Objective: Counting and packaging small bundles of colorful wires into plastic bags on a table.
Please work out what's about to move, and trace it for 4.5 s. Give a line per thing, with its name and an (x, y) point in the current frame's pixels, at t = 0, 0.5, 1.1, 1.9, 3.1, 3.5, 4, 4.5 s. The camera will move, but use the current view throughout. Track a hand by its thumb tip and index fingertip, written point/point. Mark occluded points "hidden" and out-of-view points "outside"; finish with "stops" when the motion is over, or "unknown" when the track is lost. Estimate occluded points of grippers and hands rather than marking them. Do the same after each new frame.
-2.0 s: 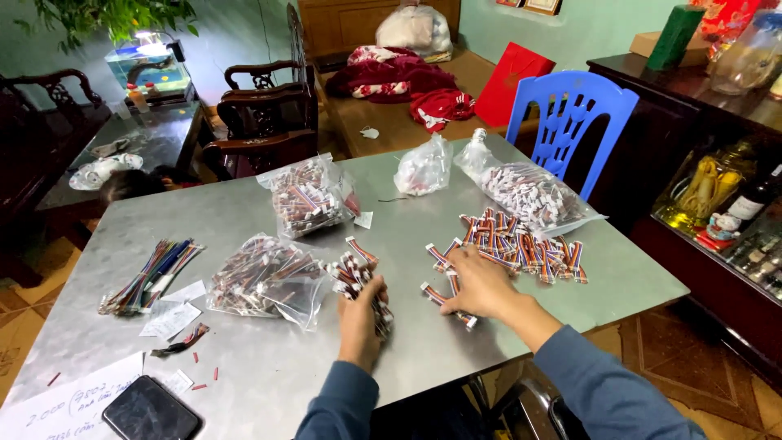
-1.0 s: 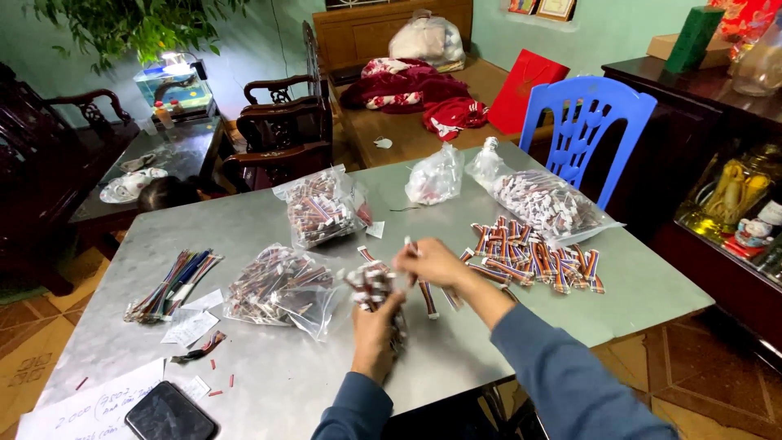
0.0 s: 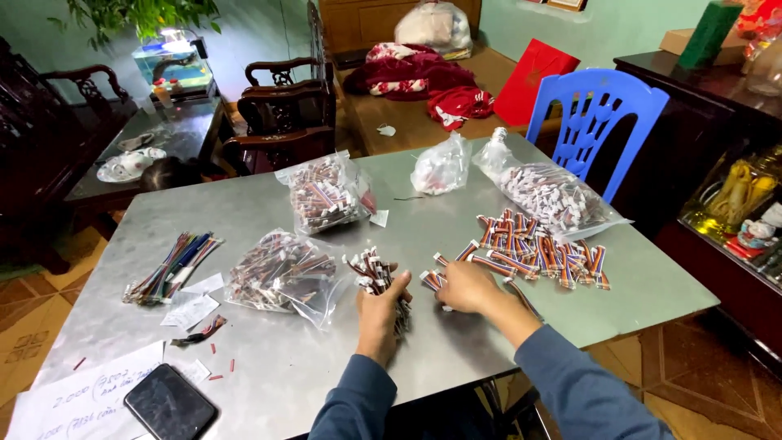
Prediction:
bundle of colorful connector wires: (380, 284) (386, 284) (403, 274) (404, 276) (399, 289) (401, 294) (422, 290) (445, 286)
left hand: (406, 270)/(398, 269) (421, 267)/(406, 274) (425, 281)/(422, 284) (425, 288)/(416, 269) (424, 303)/(416, 294) (421, 297)/(412, 294) (432, 308)/(430, 286) (417, 320)/(410, 258)
right hand: (440, 293)/(452, 293) (413, 257)/(415, 258) (420, 239)/(398, 238) (420, 251)/(400, 250) (406, 272)/(388, 249) (381, 332)/(374, 263) (406, 298)/(406, 291) (432, 275)/(422, 282)

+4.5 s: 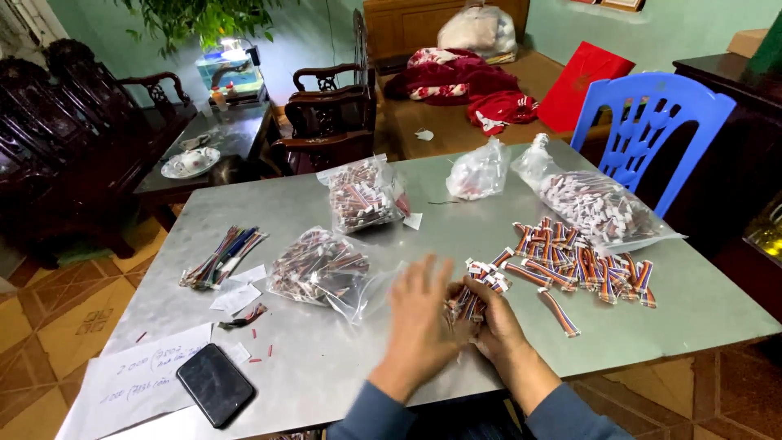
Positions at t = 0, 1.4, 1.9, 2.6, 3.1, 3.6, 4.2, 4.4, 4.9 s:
clear zip bag of wires: (324, 271) (324, 271) (324, 271) (324, 271) (353, 285) (376, 307) (382, 307) (384, 305) (385, 297)
bundle of colorful connector wires: (477, 291) (487, 313) (479, 365) (476, 342) (440, 316) (434, 300) (423, 309) (416, 306) hidden
single striped connector wire: hidden (454, 402) (443, 386) hidden hidden hidden hidden hidden hidden
left hand: (447, 322)/(443, 261) (464, 404)/(466, 402) (448, 368)/(462, 381) (436, 334)/(411, 308) (402, 300)/(406, 293) (439, 351)/(450, 327) (398, 330)/(416, 309) (385, 323)/(401, 302) (327, 277)/(345, 261)
right hand: (464, 279)/(454, 285) (466, 308)/(459, 309) (451, 357)/(449, 360) (448, 337)/(451, 337) (419, 323)/(422, 319) (412, 274)/(409, 294) (403, 296)/(456, 316) (398, 299)/(465, 307) (441, 241)/(466, 261)

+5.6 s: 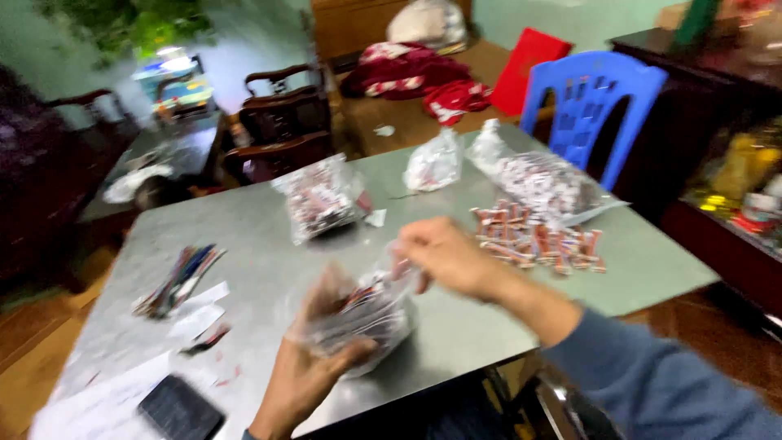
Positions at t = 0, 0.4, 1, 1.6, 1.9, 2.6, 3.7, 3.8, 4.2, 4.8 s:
clear zip bag of wires: (364, 320) (299, 255) (300, 295) stops
bundle of colorful connector wires: hidden hidden (479, 231) (448, 252) (441, 269) (438, 257) stops
left hand: (364, 336)/(331, 284) (297, 274)/(299, 259) (423, 345)/(415, 296) (431, 325)/(410, 288) (433, 324)/(414, 292) (427, 317)/(444, 294) (391, 271)/(392, 269) (389, 272)/(392, 275) (398, 272)/(393, 272) (409, 274)/(404, 271)
right hand: (393, 250)/(397, 273) (496, 279)/(526, 231) (492, 223)/(510, 212) (434, 251)/(421, 227) (428, 254)/(427, 225) (493, 315)/(500, 305) (416, 285)/(415, 281) (417, 278)/(441, 257) (411, 270)/(442, 240) (429, 273)/(441, 248)

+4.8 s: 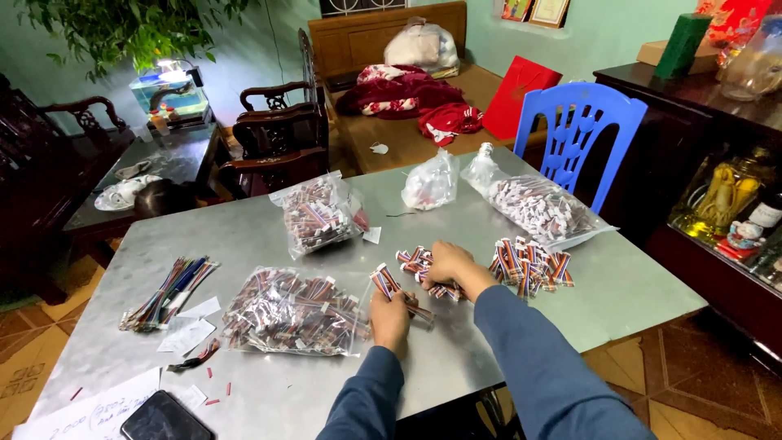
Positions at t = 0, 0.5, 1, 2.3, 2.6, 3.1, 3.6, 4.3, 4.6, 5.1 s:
bundle of colorful connector wires: (430, 275) (415, 278) (402, 293) (404, 295) (410, 294) (415, 295) (409, 295) (408, 295) (432, 290) (434, 278)
left hand: (405, 291)/(399, 288) (416, 257)/(423, 266) (407, 262)/(407, 273) (401, 270)/(390, 278) (418, 266)/(408, 275) (434, 272)/(424, 274) (423, 264)/(416, 270) (425, 269)/(413, 272) (426, 265)/(421, 271) (460, 281)/(452, 279)
right hand: (425, 291)/(437, 266) (431, 289)/(429, 272) (415, 311)/(396, 277) (438, 265)/(438, 261) (432, 274)/(428, 270) (424, 247)/(424, 253) (443, 235)/(450, 244) (472, 252)/(451, 259) (473, 277)/(452, 266) (459, 283)/(443, 277)

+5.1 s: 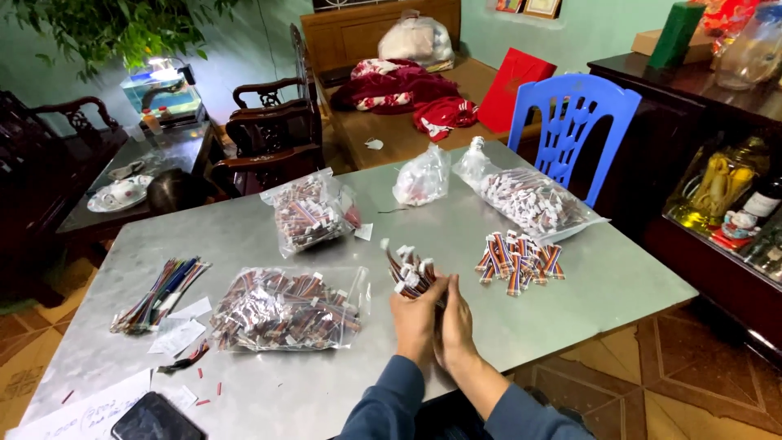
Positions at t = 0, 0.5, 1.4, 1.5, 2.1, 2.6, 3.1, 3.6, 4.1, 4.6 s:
clear zip bag of wires: (287, 310) (287, 310) (287, 310) (287, 310) (287, 310) (287, 310) (274, 314) (297, 327) (303, 325) (329, 332)
bundle of colorful connector wires: (414, 279) (402, 282) (408, 288) (409, 295) (437, 285) (446, 300) (437, 312) (406, 339) (409, 337) (403, 331)
left hand: (443, 280)/(435, 279) (426, 297)/(408, 288) (429, 302)/(411, 283) (425, 300)/(411, 287) (449, 306)/(415, 258) (458, 337)/(430, 286) (326, 298)/(330, 303) (359, 294)/(352, 310) (351, 289)/(337, 314) (380, 326)/(374, 344)
right hand: (442, 283)/(428, 276) (384, 264)/(394, 250) (382, 306)/(389, 247) (380, 328)/(378, 259) (410, 282)/(412, 288) (430, 283)/(428, 289) (419, 302)/(417, 307) (388, 354)/(392, 355) (400, 346)/(399, 332) (385, 337)/(402, 330)

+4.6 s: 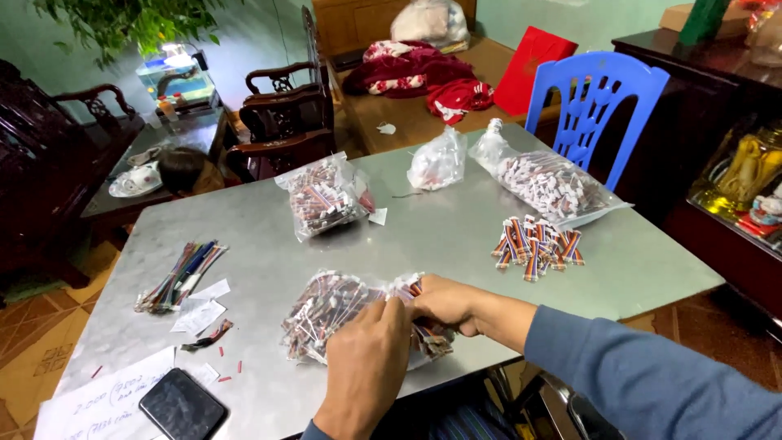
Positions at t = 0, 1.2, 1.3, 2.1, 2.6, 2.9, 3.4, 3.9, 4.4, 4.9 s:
clear zip bag of wires: (348, 318) (357, 321) (356, 322) (356, 327) (348, 328) (351, 328) (345, 304) (396, 321) (360, 308) (328, 294)
bundle of colorful connector wires: (422, 318) (395, 323) (396, 328) (381, 332) (368, 334) (367, 333) (365, 287) hidden hidden hidden
left hand: (399, 313)/(393, 331) (386, 344)/(374, 365) (376, 343)/(362, 368) (347, 338)/(324, 372) (344, 338)/(326, 371) (342, 335)/(323, 370) (282, 269)/(268, 302) (365, 338)/(313, 242) (348, 285)/(348, 276) (340, 323)/(361, 296)
right hand: (403, 324)/(420, 317) (379, 316)/(386, 324) (394, 322)/(394, 333) (398, 324)/(410, 323) (378, 331)/(356, 333) (375, 341)/(370, 338) (396, 244)/(417, 264) (436, 235)/(454, 264) (461, 260)/(460, 258) (496, 240)/(570, 231)

